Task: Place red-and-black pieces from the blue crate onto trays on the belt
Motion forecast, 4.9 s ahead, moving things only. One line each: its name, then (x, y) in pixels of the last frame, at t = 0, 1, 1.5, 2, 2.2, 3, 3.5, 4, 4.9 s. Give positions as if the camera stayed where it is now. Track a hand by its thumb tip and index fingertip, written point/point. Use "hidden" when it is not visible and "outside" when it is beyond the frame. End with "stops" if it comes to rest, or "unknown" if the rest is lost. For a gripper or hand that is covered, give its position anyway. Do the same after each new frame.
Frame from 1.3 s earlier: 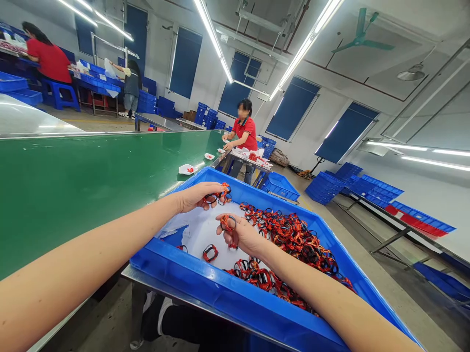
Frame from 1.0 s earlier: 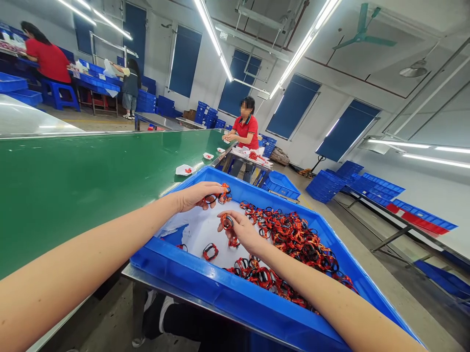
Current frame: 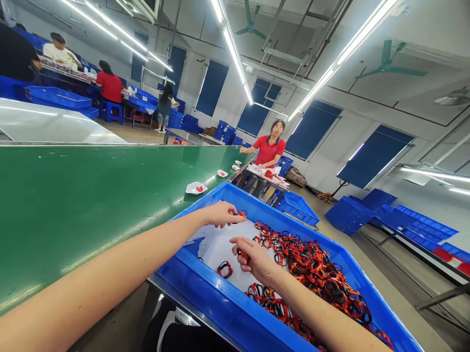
red-and-black ring piece: (241, 214) (205, 173) (175, 198) stops
red-and-black ring piece: (242, 254) (224, 267) (225, 267) (231, 260) (234, 255) (230, 264) (229, 267) (224, 225) (221, 230)
left hand: (249, 221)/(238, 223) (213, 181)/(211, 178) (184, 188)/(177, 185) (232, 231)/(221, 229) (223, 232)/(213, 235) (227, 236)/(213, 241) (219, 231)/(224, 227) (234, 231)/(225, 231) (232, 239)/(220, 235)
right hand: (237, 239)/(232, 242) (223, 279)/(216, 263) (222, 277)/(217, 264) (226, 269)/(219, 253) (231, 254)/(222, 253) (226, 268)/(220, 263) (225, 271)/(220, 267) (224, 268)/(220, 271) (223, 270)/(222, 278)

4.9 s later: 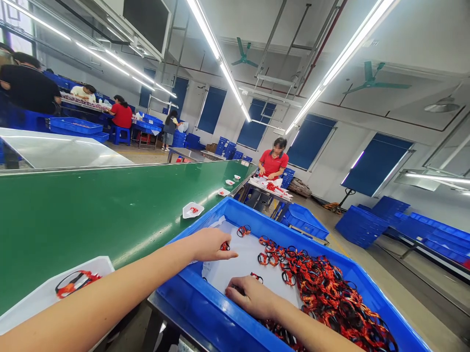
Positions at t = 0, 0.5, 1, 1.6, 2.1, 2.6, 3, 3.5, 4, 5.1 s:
red-and-black ring piece: (225, 246) (197, 201) (197, 227) stops
red-and-black ring piece: hidden hidden hidden (247, 258) (248, 257) (251, 259) (249, 255) (245, 247) (239, 234) (191, 191)
red-and-black ring piece: hidden hidden (238, 291) (257, 274) (258, 274) (258, 277) (259, 274) (258, 276) (271, 274) (261, 277)
left hand: (237, 255)/(225, 252) (195, 188)/(197, 196) unknown
right hand: (229, 290)/(228, 300) (229, 286)/(229, 299) (233, 274)/(232, 292) (249, 248)/(238, 256) (251, 246)/(240, 260) (250, 245)/(243, 267) (251, 241)/(245, 263) (251, 284)/(250, 277) (259, 250)/(245, 257) (249, 258)/(237, 262)

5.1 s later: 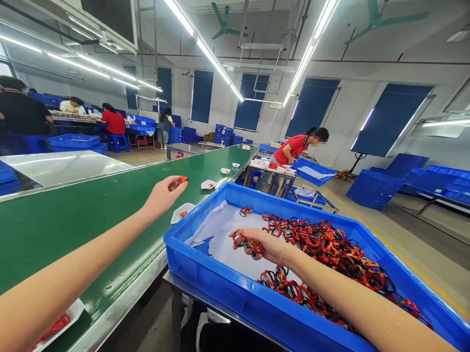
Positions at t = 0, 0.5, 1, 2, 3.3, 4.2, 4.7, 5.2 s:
red-and-black ring piece: (177, 182) (173, 221) (173, 221) (173, 221) (173, 221) hidden hidden hidden
red-and-black ring piece: (239, 240) (236, 243) (226, 233) (231, 226) (178, 206) (175, 214) stops
red-and-black ring piece: (254, 247) (252, 252) (241, 247) (251, 244) (255, 242) (248, 237) (245, 226) (240, 226)
left hand: (188, 187)/(187, 184) (178, 203)/(177, 199) (238, 243)/(239, 227) (235, 237)/(241, 220) (181, 206)/(180, 196) (246, 238)/(248, 236) (244, 225)/(242, 230) (239, 217)/(239, 226)
right hand: (241, 233)/(231, 238) (236, 236)/(228, 243) (238, 228)/(233, 234) (241, 225)/(233, 233) (248, 219)/(238, 231) (249, 216)/(239, 230) (249, 215)/(241, 221) (246, 221)/(242, 222)

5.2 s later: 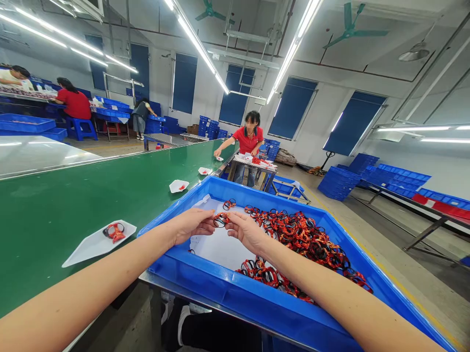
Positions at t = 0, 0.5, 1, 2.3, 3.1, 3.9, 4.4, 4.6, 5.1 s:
red-and-black ring piece: (221, 220) (224, 215) (225, 219) (110, 240) stops
red-and-black ring piece: hidden hidden hidden (249, 233) (248, 230) (250, 231) (249, 235) (246, 233) (202, 193)
left hand: (221, 210)/(221, 219) (223, 214)/(223, 222) (224, 213)/(221, 225) (209, 214)/(208, 212) (243, 241)/(252, 224) (248, 240)/(249, 228) (251, 248)/(249, 233) (249, 244)/(244, 232) (212, 197)/(207, 192)
right hand: (228, 214)/(224, 216) (231, 210)/(226, 221) (230, 212)/(226, 223) (249, 231)/(244, 228) (250, 235)/(243, 219) (246, 233)/(246, 231) (245, 237)/(244, 242) (244, 230)/(242, 246) (241, 272)/(234, 263)

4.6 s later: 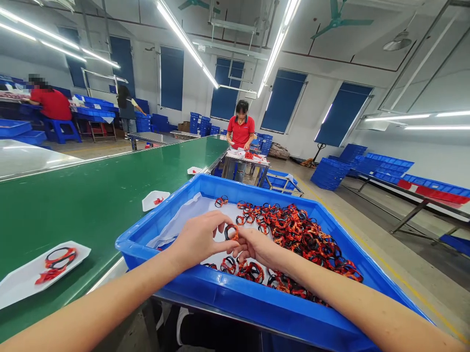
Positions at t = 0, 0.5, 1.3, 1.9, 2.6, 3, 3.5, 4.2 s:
red-and-black ring piece: (231, 233) (179, 193) (129, 221) (129, 221) (129, 221) (129, 221) hidden hidden
red-and-black ring piece: hidden (229, 262) (232, 228) (225, 223) (204, 209) (197, 210) (159, 185) (144, 206)
red-and-black ring piece: hidden hidden (235, 251) (235, 251) (235, 251) (235, 254) (231, 245) (229, 233)
left hand: (237, 243)/(231, 230) (196, 196)/(192, 191) (211, 219)/(216, 206) (224, 218)/(229, 218) (217, 208)/(220, 206) (215, 208)/(222, 207) (177, 186)/(178, 187) (156, 189)/(155, 187)
right hand: (232, 229)/(231, 245) (231, 272)/(224, 263) (239, 227)/(231, 218) (244, 221)/(233, 214) (235, 245)/(228, 235) (235, 266)/(227, 246) (231, 255)/(228, 243) (231, 230)/(225, 229)

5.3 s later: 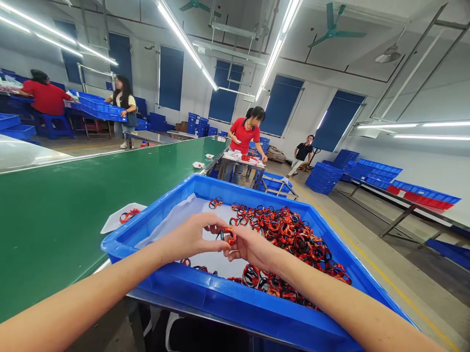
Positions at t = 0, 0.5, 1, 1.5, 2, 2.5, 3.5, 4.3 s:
red-and-black ring piece: (227, 236) (205, 212) (203, 211) (202, 208) (200, 208) (198, 208) (193, 208) (202, 207)
red-and-black ring piece: hidden hidden (234, 267) (232, 269) (231, 260) (231, 261) (230, 264) (223, 269)
left hand: (227, 247)/(230, 233) (209, 204)/(216, 206) (204, 200)/(211, 210) (204, 199)/(208, 208) (200, 198)/(207, 209) (199, 201)/(206, 207) (197, 195)/(203, 211) (205, 213)/(211, 198)
right hand: (227, 228)/(220, 237) (242, 285)/(238, 264) (224, 264)/(222, 266) (220, 270)/(218, 267) (221, 251)/(218, 257) (222, 258)/(217, 254) (218, 248)/(225, 256) (221, 255)/(220, 247)

